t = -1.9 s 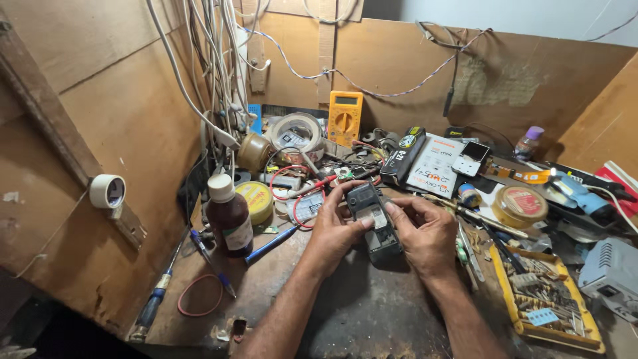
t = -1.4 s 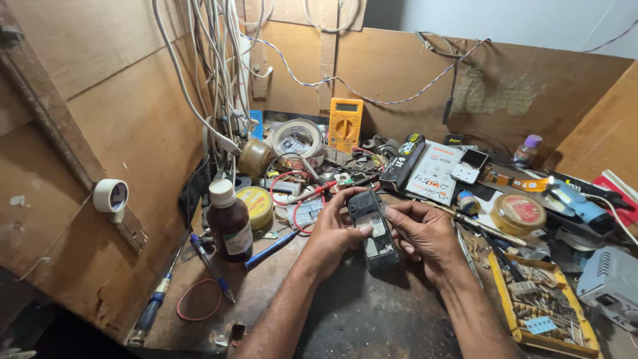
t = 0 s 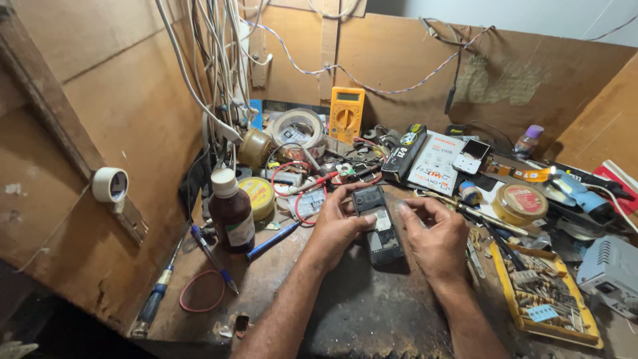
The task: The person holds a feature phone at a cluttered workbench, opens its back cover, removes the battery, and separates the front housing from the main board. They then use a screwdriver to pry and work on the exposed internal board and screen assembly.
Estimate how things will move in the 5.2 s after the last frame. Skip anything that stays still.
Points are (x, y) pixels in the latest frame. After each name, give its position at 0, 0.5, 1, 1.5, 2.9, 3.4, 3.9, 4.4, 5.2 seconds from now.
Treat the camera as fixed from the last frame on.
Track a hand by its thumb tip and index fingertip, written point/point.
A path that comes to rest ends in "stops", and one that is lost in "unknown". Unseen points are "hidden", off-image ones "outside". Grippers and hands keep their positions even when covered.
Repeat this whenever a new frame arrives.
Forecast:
black feature phone: (378, 225) (379, 225) (376, 225) (379, 226) (372, 201) (358, 207) (358, 208) (357, 208) (362, 212)
thin metal pry tool: (412, 207) (409, 200) (410, 209) (411, 217) hidden (419, 216) (406, 220) (394, 222) (406, 238)
left hand: (373, 218)/(368, 186) (375, 220)/(371, 187) (376, 219)/(371, 187) (373, 219)/(370, 187) (362, 201)/(357, 189) (360, 207)/(348, 182) (361, 210)/(342, 170) (361, 210)/(341, 175) (364, 215)/(348, 176)
right hand: (403, 207)/(407, 201) (393, 194)/(399, 188) (390, 195)/(393, 190) (402, 192)/(399, 193) (401, 202)/(406, 217) (400, 203)/(398, 194) (387, 214)/(387, 203) (382, 216)/(383, 205) (391, 216)/(387, 212)

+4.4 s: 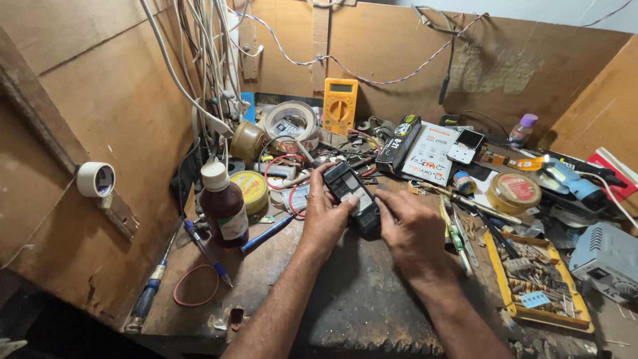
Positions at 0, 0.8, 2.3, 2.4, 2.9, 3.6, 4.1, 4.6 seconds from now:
black feature phone: (352, 196) (358, 200) (357, 201) (356, 195) (370, 190) (375, 194) (371, 188) (368, 208)
thin metal pry tool: (389, 209) (401, 225) (402, 198) hidden hidden hidden hidden hidden
left hand: (356, 198)/(336, 163) (360, 202)/(343, 164) (350, 189)/(341, 169) (349, 185)/(342, 166) (338, 183)/(351, 162) (356, 205)/(354, 181) (341, 177)/(347, 172) (359, 195)/(352, 175)
right hand: (377, 203)/(378, 192) (386, 203)/(382, 200) (398, 193)/(399, 189) (380, 205)/(384, 191) (396, 204)/(399, 188) (399, 205)/(408, 173) (379, 201)/(392, 199) (404, 183)/(395, 178)

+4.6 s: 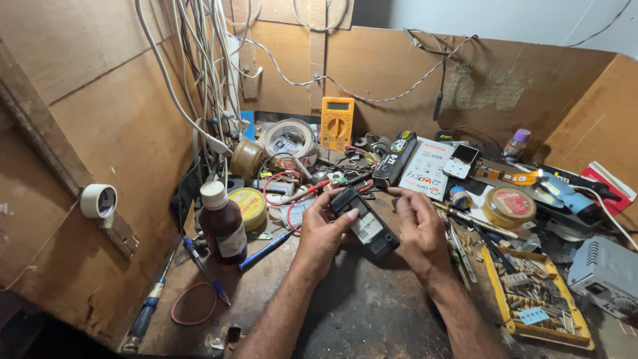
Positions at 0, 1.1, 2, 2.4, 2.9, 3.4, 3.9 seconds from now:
thin metal pry tool: hidden (394, 206) (399, 222) (400, 229) (405, 206) stops
left hand: (356, 212)/(349, 192) (365, 213)/(360, 188) (364, 215)/(360, 191) stops
right hand: (399, 200)/(390, 194) (378, 202)/(378, 192) (378, 204)/(377, 196) (387, 209)/(382, 205) (393, 206)/(393, 195) (384, 204)/(381, 189) (385, 204)/(382, 191)

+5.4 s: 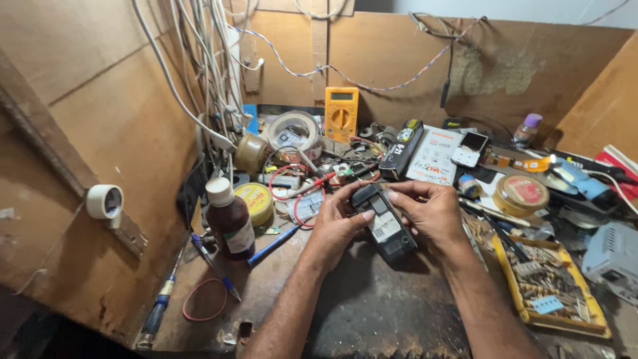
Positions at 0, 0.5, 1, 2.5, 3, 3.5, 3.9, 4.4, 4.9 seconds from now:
black feature phone: (384, 222) (382, 221) (375, 222) (374, 215) (372, 214) (373, 217) (369, 210) (366, 210) (363, 208)
thin metal pry tool: (405, 211) (409, 199) hidden (407, 203) (405, 210) (402, 216) (408, 199) (406, 208) (398, 209)
left hand: (372, 215)/(371, 185) (372, 214)/(371, 186) (372, 215)/(370, 187) (367, 209)/(360, 183) (367, 209)/(360, 183) (367, 209)/(360, 182) (362, 206)/(354, 185) stops

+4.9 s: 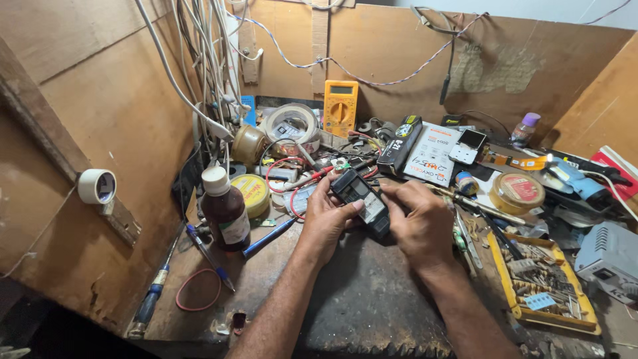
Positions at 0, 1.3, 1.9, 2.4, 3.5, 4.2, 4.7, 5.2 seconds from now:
black feature phone: (362, 202) (364, 205) (355, 197) (346, 189) (349, 189) (354, 191) stops
thin metal pry tool: (397, 203) (408, 213) (405, 208) (402, 203) (394, 211) (403, 227) stops
right hand: (387, 198)/(385, 188) (393, 186)/(389, 182) (390, 197)/(388, 204) (386, 199)/(386, 191) (381, 202)/(382, 188) (387, 206)/(384, 201) stops

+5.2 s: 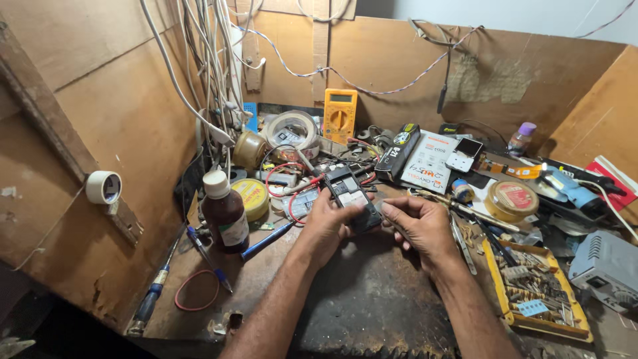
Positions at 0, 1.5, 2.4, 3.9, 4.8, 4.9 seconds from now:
black feature phone: (352, 198) (348, 201) (344, 198) (341, 200) (333, 196) (333, 196)
thin metal pry tool: (400, 229) (394, 203) (386, 219) (395, 228) (383, 223) (382, 223)
left hand: (357, 201)/(357, 186) (351, 205)/(344, 179) (350, 201)/(345, 183) (346, 195)/(346, 184) (336, 192)/(330, 180) (336, 193)/(332, 180)
right hand: (386, 208)/(383, 204) (398, 198)/(386, 204) (372, 212)/(373, 203) (382, 206)/(378, 205) (369, 215)/(372, 210) (368, 215)/(372, 211)

